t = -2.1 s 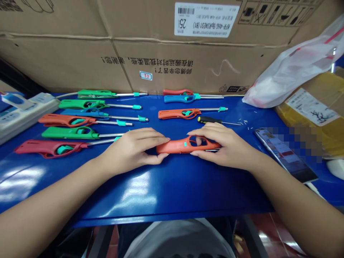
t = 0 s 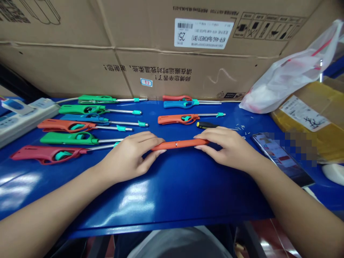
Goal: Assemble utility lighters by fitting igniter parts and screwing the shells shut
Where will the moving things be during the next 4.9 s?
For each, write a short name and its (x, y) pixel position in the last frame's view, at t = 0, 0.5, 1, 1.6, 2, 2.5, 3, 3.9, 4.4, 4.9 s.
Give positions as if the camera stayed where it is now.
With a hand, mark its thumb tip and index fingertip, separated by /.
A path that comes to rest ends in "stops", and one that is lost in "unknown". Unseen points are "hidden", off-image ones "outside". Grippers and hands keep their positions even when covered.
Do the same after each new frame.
orange utility lighter: (183, 144) (184, 147) (183, 152) (179, 148) (177, 144) (181, 142) (182, 151) (184, 154) (184, 149) (178, 141)
left hand: (162, 152)/(167, 147) (169, 143)/(172, 148) (175, 160)/(180, 150) (172, 149)/(172, 144) (171, 145)/(169, 140) (170, 153)/(176, 143) (176, 162)/(183, 148) (178, 162)/(186, 154) (178, 158)/(177, 139) (168, 145)/(166, 138)
right hand: (197, 147)/(195, 143) (193, 156)/(186, 138) (191, 158)/(183, 150) (193, 153)/(187, 142) (196, 146)/(195, 148) (200, 143)/(193, 139) (188, 156)/(179, 144) (184, 158)/(179, 151) (187, 157)/(183, 148) (198, 145)/(194, 133)

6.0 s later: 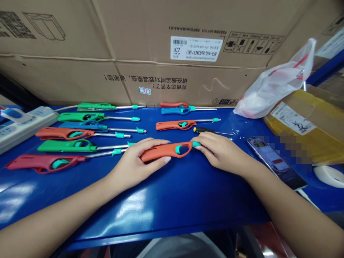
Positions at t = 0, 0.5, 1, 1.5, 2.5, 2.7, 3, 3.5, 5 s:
orange utility lighter: (172, 150) (171, 152) (171, 154) (172, 154) (171, 152) (174, 153) (174, 158) (178, 159) (187, 165)
left hand: (169, 157)/(169, 144) (169, 158)/(168, 159) (170, 159)/(169, 158) (169, 163)/(172, 154) (169, 159)/(171, 151) (169, 161)/(175, 148) (172, 165)/(179, 152) (171, 164)/(174, 153) (170, 168)/(171, 159)
right hand: (198, 147)/(191, 145) (197, 152)/(192, 149) (198, 152)/(192, 150) (197, 150)/(193, 151) (200, 149)/(193, 147) (195, 153)/(190, 146) (195, 156)/(187, 153) (189, 164)/(184, 152) (207, 137)/(201, 132)

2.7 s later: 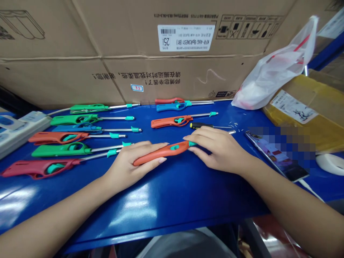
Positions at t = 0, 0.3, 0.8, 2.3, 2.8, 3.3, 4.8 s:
orange utility lighter: (168, 150) (168, 156) (172, 157) (183, 163) (185, 161) (187, 162) (182, 164)
black and yellow screwdriver: (205, 125) (205, 125) (205, 125) (201, 130) (201, 128) (231, 100) (197, 127)
left hand: (164, 159)/(169, 145) (167, 163)/(173, 149) (166, 162)/(169, 151) (165, 167)/(167, 157) (167, 166)/(168, 156) (171, 175)/(172, 158) (156, 148)/(155, 145)
right hand: (190, 149)/(184, 143) (190, 152)/(182, 150) (184, 161)/(179, 149) (204, 132)/(197, 127) (204, 132)/(197, 125) (227, 102)/(230, 92) (202, 113)/(199, 120)

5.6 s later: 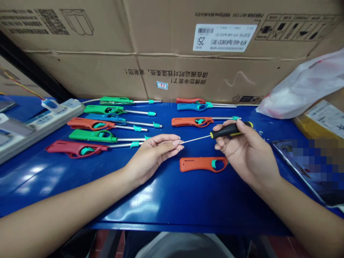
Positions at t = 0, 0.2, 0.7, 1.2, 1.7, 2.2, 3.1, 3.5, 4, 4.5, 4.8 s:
black and yellow screwdriver: (225, 131) (225, 131) (225, 131) (226, 131) (227, 131) (221, 134) (219, 132) (246, 118) (234, 116) (228, 124) (229, 126)
small metal screw: (181, 143) (181, 143) (182, 142) (182, 143) (182, 142) (178, 137) (178, 135) (193, 135) (181, 151) (182, 152) (183, 154)
left hand: (179, 143)/(179, 138) (179, 143)/(179, 138) (180, 143)/(179, 138) (181, 143)/(179, 138) (182, 143)/(178, 138) (176, 138)/(172, 133) (172, 136)/(173, 130) (182, 146)/(181, 136) (190, 162)/(190, 149) (186, 154)/(186, 154) (187, 156)/(187, 157)
right hand: (236, 118)/(227, 126) (236, 119)/(227, 126) (236, 118)/(227, 126) (236, 118)/(228, 126) (236, 118)/(227, 126) (224, 128)/(225, 133) (222, 129)/(220, 127) (249, 109)/(249, 106) (238, 99)/(239, 102) (234, 112)/(233, 114) (230, 116)/(234, 117)

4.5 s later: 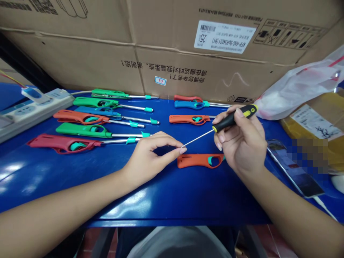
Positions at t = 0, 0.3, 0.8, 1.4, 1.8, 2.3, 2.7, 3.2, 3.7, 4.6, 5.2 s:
black and yellow screwdriver: (227, 121) (230, 123) (224, 127) (221, 130) (214, 135) (210, 133) (209, 138) (216, 142) (211, 141) (212, 148) (216, 147)
small metal screw: (182, 148) (183, 150) (183, 153) (186, 159) (185, 161) (187, 162) hidden hidden hidden hidden hidden
left hand: (185, 151)/(185, 151) (185, 152)/(186, 153) (184, 155)/(186, 156) (187, 168)/(190, 157) (188, 169)/(190, 158) (188, 170)/(189, 158) (188, 170)/(190, 158) (188, 170)/(190, 158) (188, 169)/(190, 160) stops
right hand: (235, 109)/(232, 112) (232, 113)/(234, 114) (215, 124)/(220, 122) (213, 130)/(209, 122) (202, 139)/(201, 126) (194, 144)/(206, 108) (199, 147)/(203, 124) (200, 149)/(202, 129) (206, 151)/(195, 118) (200, 155)/(198, 132) (206, 159)/(199, 126)

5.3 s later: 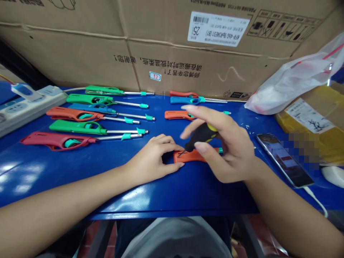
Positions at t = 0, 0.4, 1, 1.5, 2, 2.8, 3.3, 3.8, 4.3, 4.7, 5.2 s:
orange utility lighter: (195, 156) (195, 156) (186, 156) (197, 155) (192, 156) (189, 157) (194, 155) (194, 155) (188, 156) stops
black and yellow screwdriver: (202, 135) (200, 132) (206, 142) (202, 131) (201, 136) (201, 137) (198, 134) (200, 134) (199, 140) (195, 141) (197, 142)
right hand: (198, 146)/(185, 112) (197, 143)/(186, 109) (188, 147)/(183, 126) (197, 139)/(187, 102) (192, 145)/(182, 112) (189, 149)/(184, 119) (194, 145)/(184, 112) (197, 144)/(182, 115) (186, 150)/(178, 125) stops

